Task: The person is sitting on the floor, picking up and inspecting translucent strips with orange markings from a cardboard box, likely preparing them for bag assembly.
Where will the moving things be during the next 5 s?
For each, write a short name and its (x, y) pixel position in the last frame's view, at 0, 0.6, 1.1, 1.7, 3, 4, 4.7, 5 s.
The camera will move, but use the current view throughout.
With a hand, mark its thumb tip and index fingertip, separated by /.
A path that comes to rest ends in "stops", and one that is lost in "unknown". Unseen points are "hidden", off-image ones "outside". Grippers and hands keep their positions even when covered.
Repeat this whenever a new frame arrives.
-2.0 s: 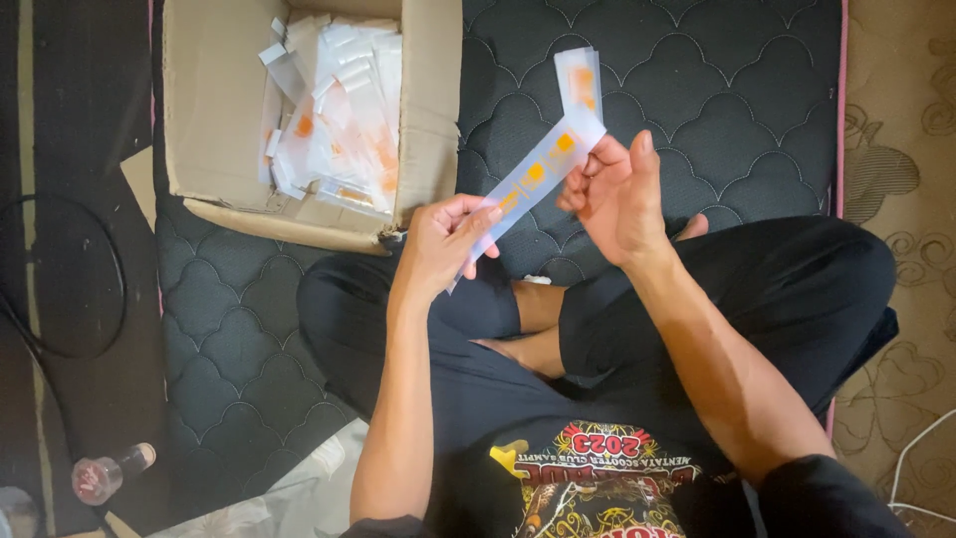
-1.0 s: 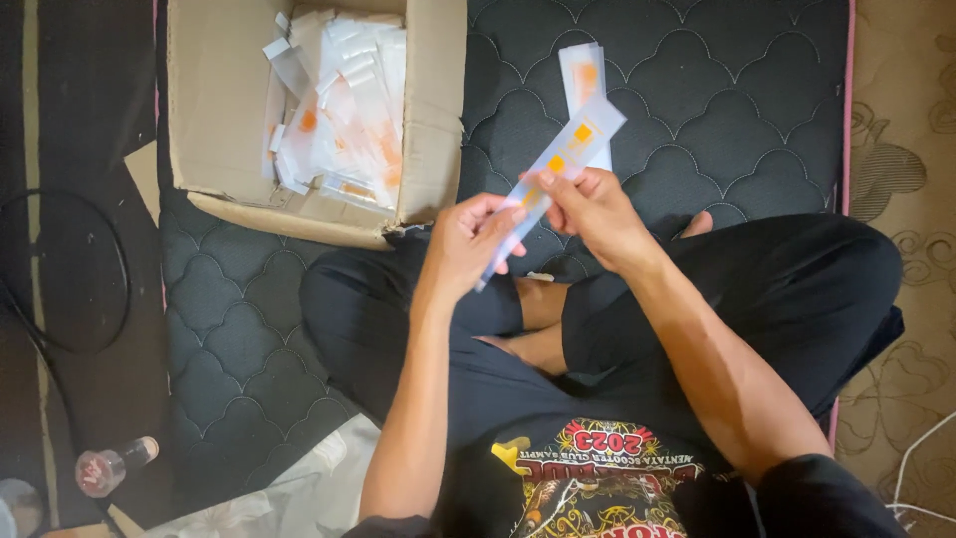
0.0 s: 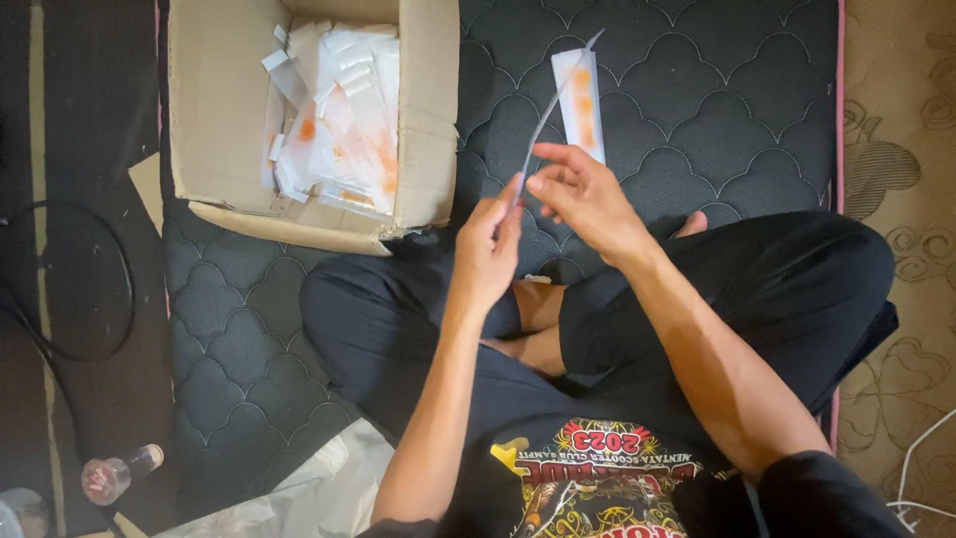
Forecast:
translucent strip with orange print: (547, 114) (562, 107) (536, 175) (530, 193) (573, 116) (581, 140) stops
stack of translucent orange-printed strips: (583, 123) (583, 123) (583, 123) (583, 123) (583, 123) (583, 123) (583, 123) (604, 80)
left hand: (512, 213)/(516, 179) (571, 207)/(554, 159) (524, 192)/(541, 157) (534, 190)/(534, 176) (501, 195)/(511, 182) (564, 159)/(545, 138) (575, 156)/(556, 131) (580, 167)/(555, 141)
right hand: (529, 183)/(535, 152) (585, 130)/(579, 121) (548, 184)/(539, 150) (547, 191)/(535, 175) (608, 123)/(633, 92) (602, 139)/(607, 130) (604, 133)/(603, 106) (606, 131)/(606, 115)

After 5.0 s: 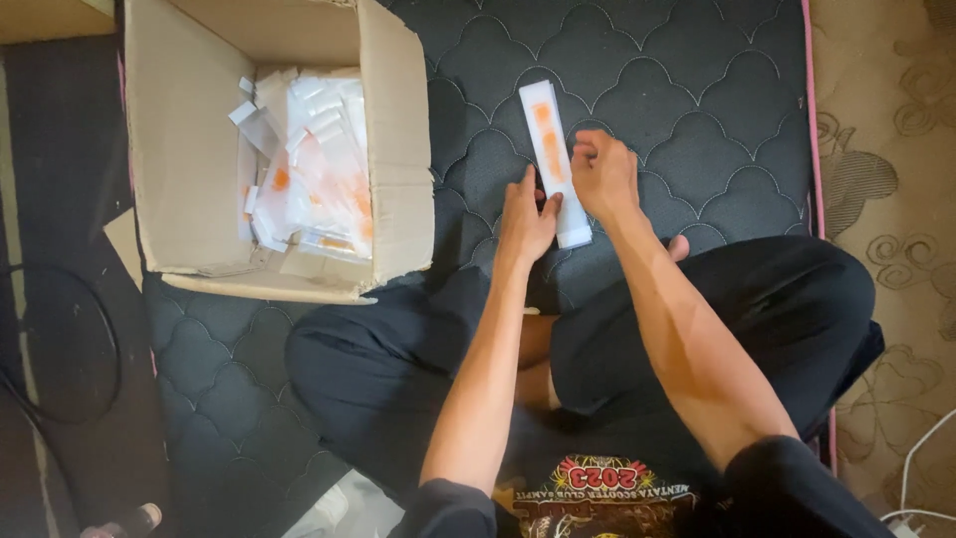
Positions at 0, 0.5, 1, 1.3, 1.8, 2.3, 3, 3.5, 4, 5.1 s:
stack of translucent orange-printed strips: (556, 164) (524, 227) (503, 251) (550, 166) (553, 167) (556, 164) (541, 180) stops
translucent strip with orange print: hidden hidden hidden hidden hidden hidden hidden (345, 182) (290, 130) (488, 241)
left hand: (557, 196)/(530, 169) (491, 158)/(478, 161) (440, 158)/(453, 149) (522, 199)/(517, 189) (554, 212)/(542, 196) (564, 213)/(549, 197) (328, 172)/(333, 162) (377, 225)/(353, 226) (305, 158)/(295, 165) (481, 237)/(486, 239)
right hand: (580, 156)/(579, 140) (541, 203)/(535, 205) (521, 223)/(514, 235) (574, 162)/(563, 159) (581, 168)/(576, 164) (585, 173)/(574, 164) (374, 232)/(368, 171) (383, 244)/(375, 161) (452, 202)/(440, 151) (569, 163)/(538, 159)

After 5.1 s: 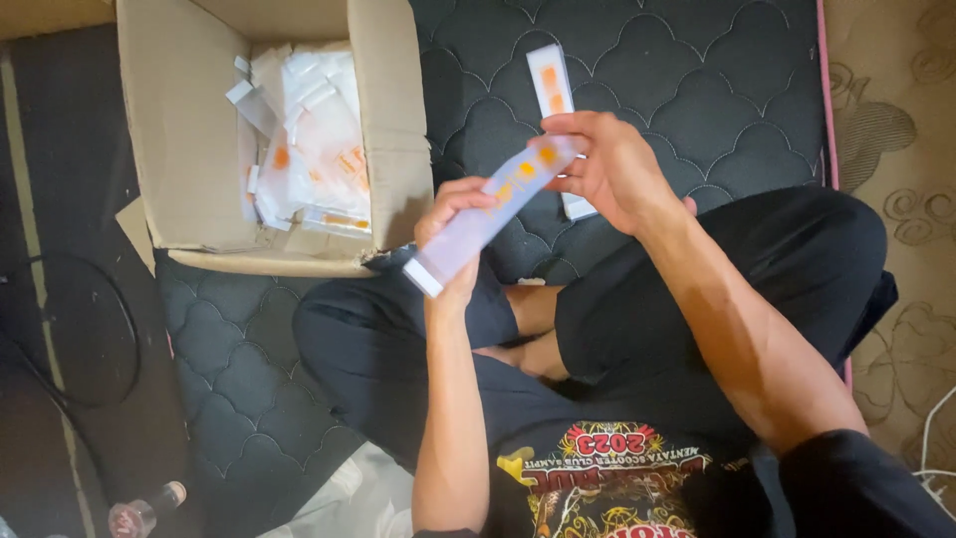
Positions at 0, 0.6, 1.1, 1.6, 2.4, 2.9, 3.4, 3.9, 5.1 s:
translucent strip with orange print: (496, 206) (527, 167) (547, 164) (515, 148) (572, 137) (500, 159) (507, 155) (534, 166) (508, 200)
left hand: (488, 201)/(494, 203) (520, 156)/(514, 125) (518, 189)/(525, 195) (423, 177)/(438, 182) (473, 168)/(485, 162) (404, 193)/(420, 184) (417, 191)/(431, 190) (553, 158)/(552, 143) (458, 208)/(467, 201)
right hand: (577, 122)/(545, 121) (547, 134)/(531, 133) (619, 79)/(602, 82) (609, 85)/(594, 90) (504, 183)/(508, 175) (571, 108)/(569, 159) (596, 91)/(572, 86) (557, 142)/(529, 138) (532, 188)/(526, 149)

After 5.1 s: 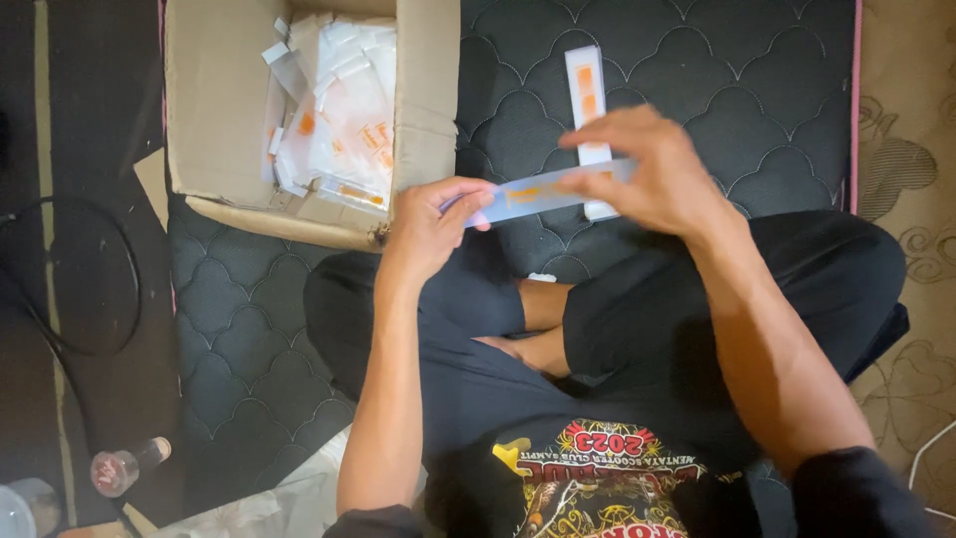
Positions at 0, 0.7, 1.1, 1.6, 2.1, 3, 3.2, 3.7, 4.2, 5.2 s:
translucent strip with orange print: (538, 193) (532, 192) (521, 192) (527, 198) (543, 180) (572, 156) (536, 150) (542, 155) (570, 203) (546, 190)
left hand: (486, 196)/(496, 190) (468, 194)/(480, 188) (544, 208)/(533, 168) (504, 209)/(508, 201) (450, 194)/(457, 183) (458, 180)/(471, 168) (426, 177)/(437, 172) (441, 197)/(452, 193) (519, 198)/(515, 158) (485, 221)/(494, 226)
right hand: (564, 183)/(563, 144) (612, 183)/(600, 158) (603, 175)/(593, 162) (621, 166)/(609, 152) (636, 148)/(621, 140) (581, 139)/(572, 190) (625, 115)/(610, 129) (647, 111)/(624, 130) (584, 207)/(580, 145) (629, 122)/(637, 82)

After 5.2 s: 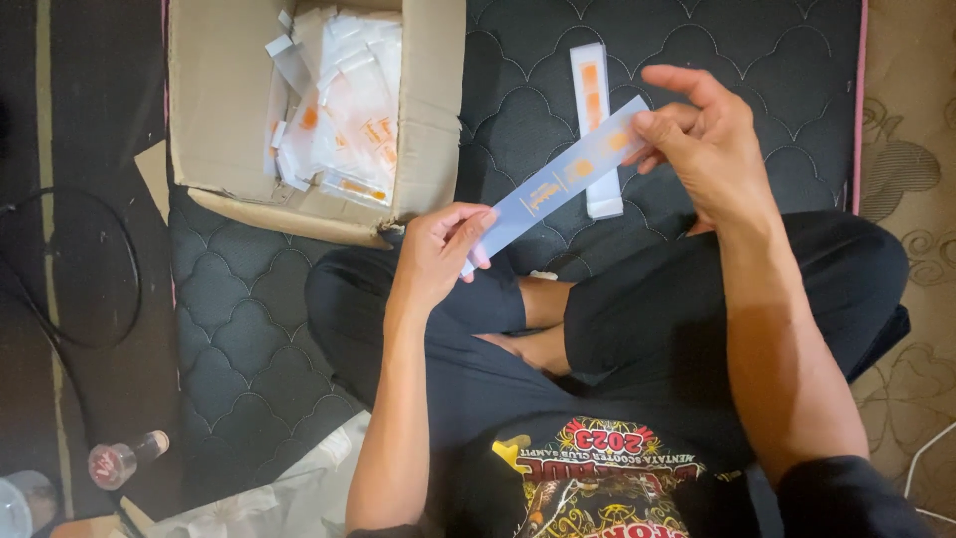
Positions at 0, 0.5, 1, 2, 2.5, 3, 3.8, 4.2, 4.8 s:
translucent strip with orange print: (550, 185) (574, 183) (541, 185) (511, 206) (556, 197) (559, 213) (535, 223) (557, 167) (544, 180)
left hand: (489, 216)/(497, 221) (500, 216)/(510, 215) (477, 218)/(487, 221) (500, 189)/(515, 173) (545, 187)/(536, 180) (558, 175)/(557, 175) (538, 210)/(548, 218) (488, 226)/(496, 228) (476, 237)/(484, 240)
right hand: (635, 118)/(643, 77) (526, 206)/(511, 197) (614, 124)/(599, 113) (522, 225)/(519, 182) (554, 189)/(545, 188) (554, 185)/(550, 193) (541, 153)/(537, 183) (620, 109)/(597, 115) (592, 130)/(584, 146)

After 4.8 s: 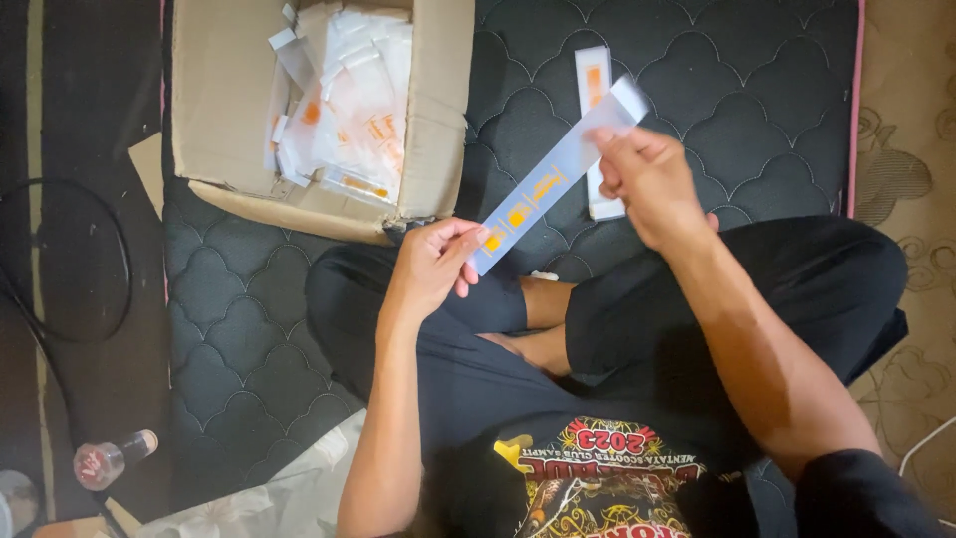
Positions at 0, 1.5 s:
translucent strip with orange print: (551, 179) (598, 125)
left hand: (482, 235)/(490, 239) (572, 155)/(563, 144)
right hand: (599, 131)/(591, 146) (613, 137)/(609, 131)

